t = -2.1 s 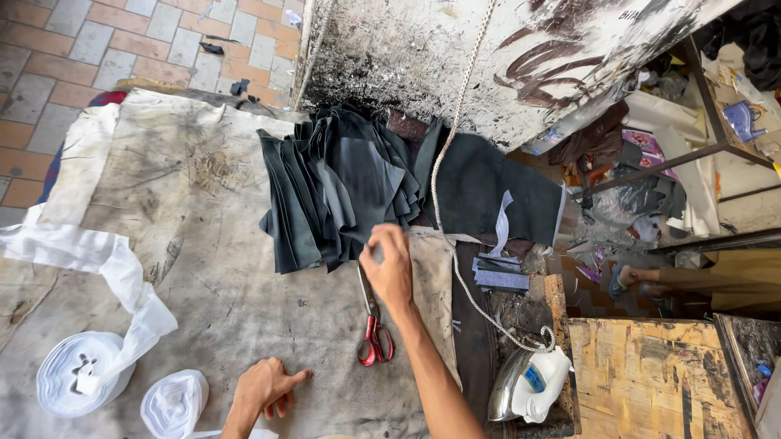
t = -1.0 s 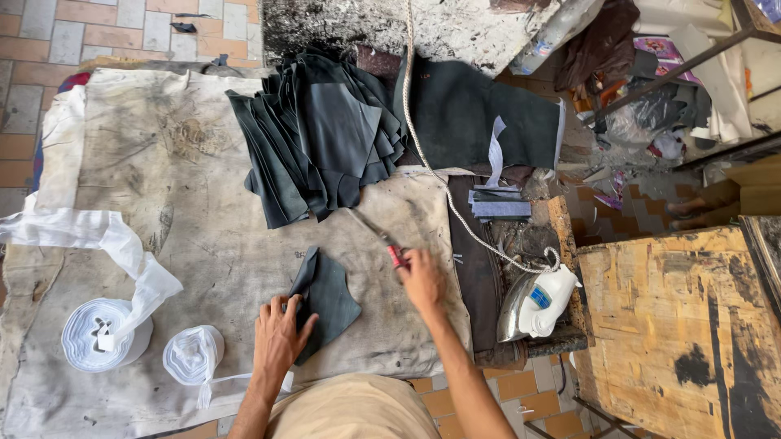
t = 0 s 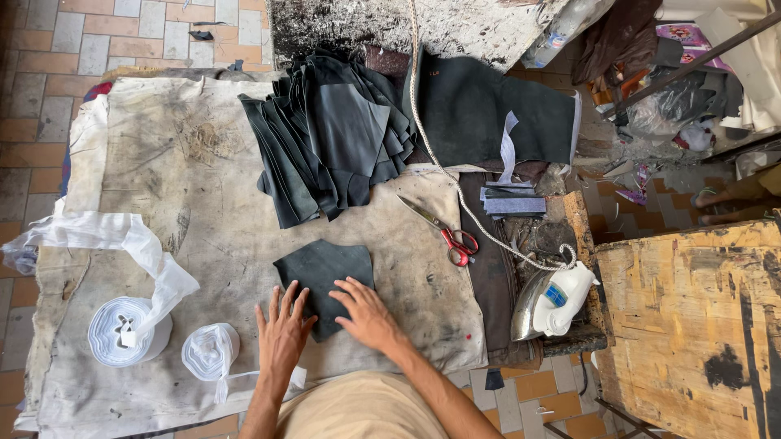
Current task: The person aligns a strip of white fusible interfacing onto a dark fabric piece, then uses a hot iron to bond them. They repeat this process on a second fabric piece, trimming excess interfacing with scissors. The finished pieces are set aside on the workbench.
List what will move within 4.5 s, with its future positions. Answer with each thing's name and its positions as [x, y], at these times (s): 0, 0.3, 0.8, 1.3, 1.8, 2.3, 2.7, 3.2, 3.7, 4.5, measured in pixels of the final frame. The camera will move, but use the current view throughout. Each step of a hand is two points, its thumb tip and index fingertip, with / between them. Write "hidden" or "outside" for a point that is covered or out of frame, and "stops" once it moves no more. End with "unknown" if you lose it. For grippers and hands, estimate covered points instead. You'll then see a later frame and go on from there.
dark green fabric piece: [325, 278] [325, 275] [329, 279] [333, 270] [333, 277] [331, 288] [347, 314] [338, 321] stops
small roll of narrow white interfacing: [210, 351] [210, 351] [210, 351] [210, 351] [210, 351] [210, 351] [210, 351] [201, 350] [184, 367] [207, 341]
strip of white fusible interfacing: [281, 376] [281, 376] [281, 376] [281, 376] [281, 376] [281, 376] [281, 376] [249, 380] [220, 374] [328, 324]
left hand: [318, 315]/[307, 282] [328, 323]/[311, 301] [312, 319]/[313, 297] [318, 321]/[318, 291] [326, 319]/[317, 292] [341, 315]/[341, 277] [348, 313]/[326, 277] [237, 380]/[229, 335] [215, 385]/[176, 346] [313, 347]/[311, 312]
right hand: [337, 319]/[331, 295] [366, 296]/[359, 293] [360, 312]/[366, 293] [367, 313]/[361, 291] [370, 305]/[361, 292] [364, 301]/[375, 289] [362, 279]/[366, 276] [300, 374]/[306, 353] [308, 350]/[307, 347] [367, 309]/[373, 308]

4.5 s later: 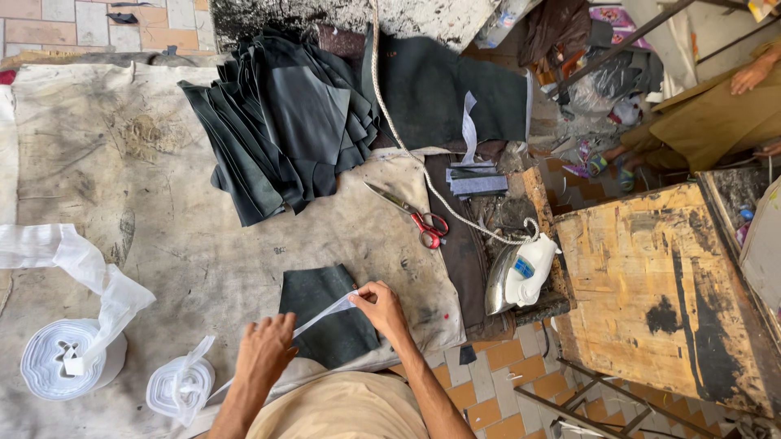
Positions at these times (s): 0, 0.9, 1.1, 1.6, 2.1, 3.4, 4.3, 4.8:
strip of white fusible interfacing: [325, 313] [316, 290] [307, 291] [323, 269] [314, 267] [316, 261] [330, 265] [335, 265]
left hand: [299, 343]/[292, 307] [297, 304]/[289, 308] [263, 306]/[256, 321] [296, 271]/[283, 255] [278, 263]/[272, 265] [253, 266]/[272, 243] [335, 271]/[291, 259] [344, 268]/[294, 255]
right hand: [350, 297]/[357, 296] [352, 269]/[357, 269] [355, 272]/[361, 272] [358, 265]/[363, 268] [353, 265]/[361, 269] [352, 262]/[362, 262] [365, 274]/[366, 258] [393, 279]/[391, 256]

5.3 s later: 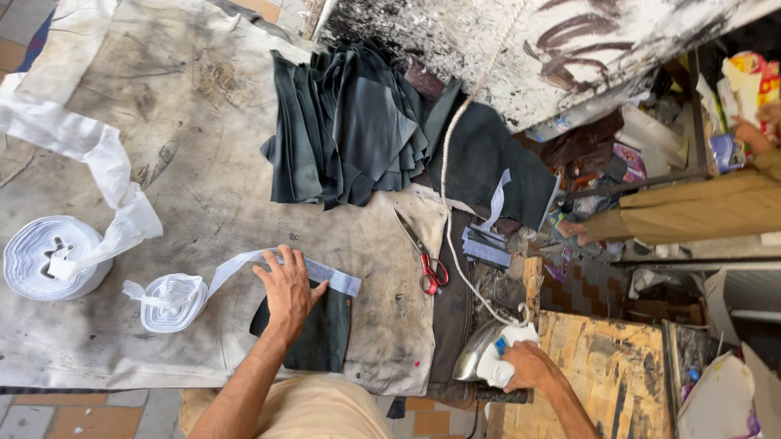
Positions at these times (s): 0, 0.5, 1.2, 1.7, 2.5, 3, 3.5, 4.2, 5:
white electric iron: [498, 355] [404, 318] [418, 326] stops
left hand: [327, 279]/[288, 249] [320, 275]/[282, 243] [329, 276]/[290, 243] [328, 277]/[288, 247] [334, 275]/[292, 244] [334, 275]/[291, 246] [336, 273]/[299, 244] [335, 274]/[317, 250] [334, 297]/[345, 266]
right hand: [506, 395]/[502, 370] [397, 326]/[420, 327] [334, 286]/[349, 262] [347, 280]/[358, 274] [350, 285]/[359, 276] [348, 280]/[360, 272] [352, 281]/[354, 276] [355, 282]/[358, 279] [413, 304]/[445, 289]

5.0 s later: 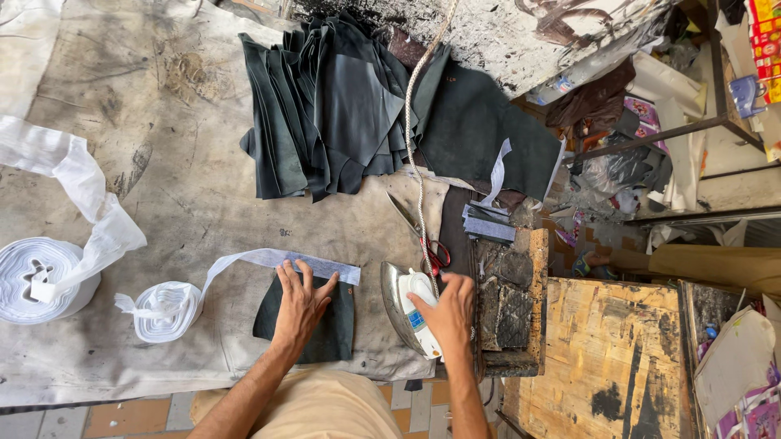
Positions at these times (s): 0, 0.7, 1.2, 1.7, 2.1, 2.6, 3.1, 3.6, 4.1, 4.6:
white electric iron: [415, 311] [378, 304] [407, 309] [383, 286] [382, 290] [383, 295] [380, 270] [380, 259] [389, 291] [397, 286]
strip of white fusible interfacing: [317, 266] [298, 263] [304, 265] [300, 262] [301, 261] [293, 262] [293, 234] [305, 231] [308, 257] [286, 262]
left hand: [330, 292]/[339, 260] [318, 294]/[325, 260] [321, 294]/[318, 256] [318, 296]/[299, 264] [321, 292]/[300, 260] [269, 266]/[269, 248] [272, 242]/[272, 221] [281, 238]/[281, 217] [279, 261]/[277, 241] [262, 263]/[258, 244]
right hand: [412, 293]/[445, 274] [366, 299]/[381, 301] [394, 303]/[413, 307] [371, 292]/[393, 293] [369, 297]/[391, 295] [373, 303]/[395, 300] [368, 283]/[390, 277] [373, 273]/[383, 272] [387, 297]/[393, 290] [393, 294]/[401, 286]

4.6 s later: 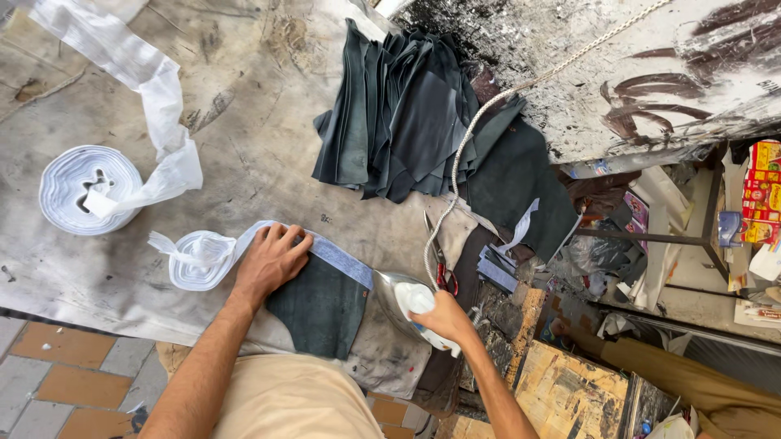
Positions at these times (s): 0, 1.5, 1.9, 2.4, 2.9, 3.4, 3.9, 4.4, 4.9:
white electric iron: [416, 310] [403, 286] [372, 257] [357, 245] [362, 237] [368, 236] [375, 250] [375, 266] [378, 281]
strip of white fusible interfacing: [334, 257] [327, 235] [315, 230] [318, 225] [320, 220] [323, 215] [335, 240] [339, 255] [343, 268]
left hand: [311, 250]/[314, 231] [291, 225]/[297, 207] [293, 227]/[298, 208] [291, 216]/[297, 189] [309, 222]/[304, 218] [312, 225]/[306, 220] [321, 241]/[321, 242] [291, 314]/[312, 293] [295, 348]/[301, 307]
right hand: [411, 316]/[418, 310] [403, 294]/[409, 289] [377, 270]/[390, 265] [360, 258]/[371, 254] [362, 247]/[366, 248] [369, 248]/[368, 246] [369, 263]/[373, 261] [368, 271]/[369, 269] [368, 279]/[370, 276]

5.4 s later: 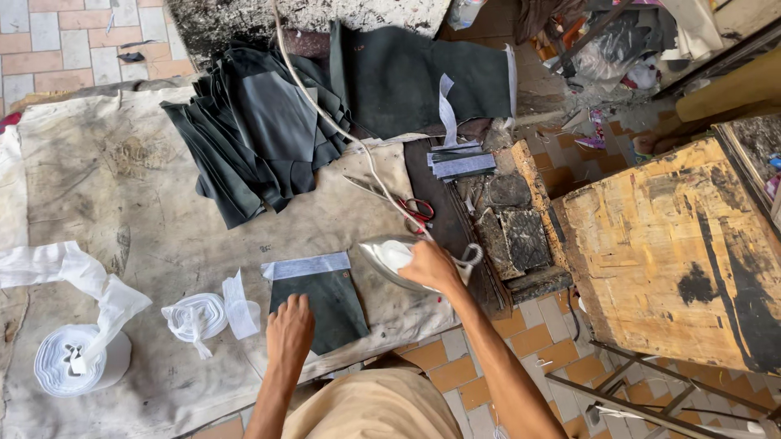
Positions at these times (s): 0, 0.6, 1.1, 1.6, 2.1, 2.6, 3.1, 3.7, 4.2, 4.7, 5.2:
dark green fabric piece: [320, 301] [326, 290] [321, 261] [316, 259] [323, 273] [314, 272] [312, 316] [324, 326] stops
white electric iron: [409, 265] [429, 272] [426, 276] [425, 277] [425, 277] [432, 280] [432, 280] [432, 280] [432, 280] [429, 278] [414, 286]
strip of white fusible interfacing: [306, 265] [330, 248] [343, 296] [344, 299] [320, 306] [287, 316] [319, 277] [317, 284] [327, 284] stops
left hand: [308, 312]/[304, 301] [326, 254]/[327, 246] [326, 303]/[335, 277] [297, 282]/[271, 250] [318, 272]/[314, 253] [283, 275]/[292, 267] [281, 299]/[282, 277] [296, 291]/[282, 296] [328, 293]/[319, 262] [323, 294]/[313, 262] [290, 302]/[292, 261]
right hand: [404, 270]/[413, 264] [427, 272]/[434, 271] [422, 274]/[433, 272] [422, 276]/[433, 277] [426, 275]/[434, 276] [308, 335]/[335, 286] [349, 286]/[345, 281] [333, 288]/[335, 281] [339, 284]/[361, 269] [394, 273]/[409, 254] [382, 284]/[400, 275]

